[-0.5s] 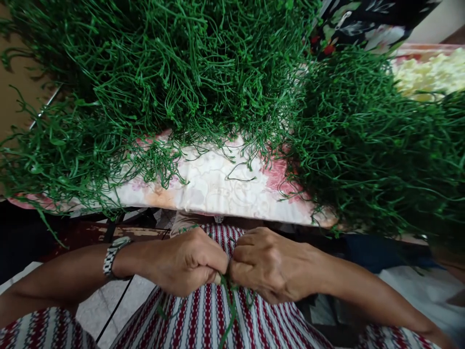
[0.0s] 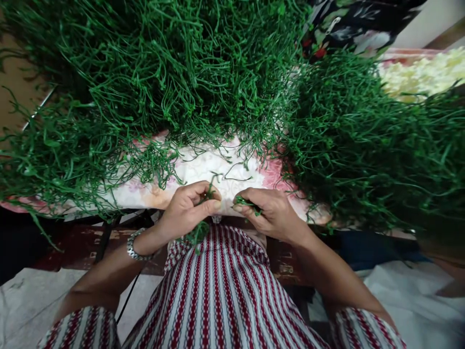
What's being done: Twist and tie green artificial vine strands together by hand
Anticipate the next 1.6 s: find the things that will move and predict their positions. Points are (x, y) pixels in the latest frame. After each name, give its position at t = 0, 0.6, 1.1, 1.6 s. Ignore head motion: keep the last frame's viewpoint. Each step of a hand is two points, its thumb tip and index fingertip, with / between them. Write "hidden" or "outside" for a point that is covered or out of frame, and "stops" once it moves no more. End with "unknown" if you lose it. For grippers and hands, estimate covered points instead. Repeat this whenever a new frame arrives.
green artificial vine sprig: (205, 211) (212, 210) (212, 215) (207, 239)
small bunch of green vine strands: (246, 203) (239, 202) (239, 208) (270, 265)
left hand: (223, 201)/(220, 201) (219, 201)/(226, 203) (229, 208)/(225, 213) (213, 235)/(204, 238)
right hand: (237, 205)/(237, 206) (234, 203)/(221, 193) (231, 209)/(230, 211) (260, 257)/(257, 263)

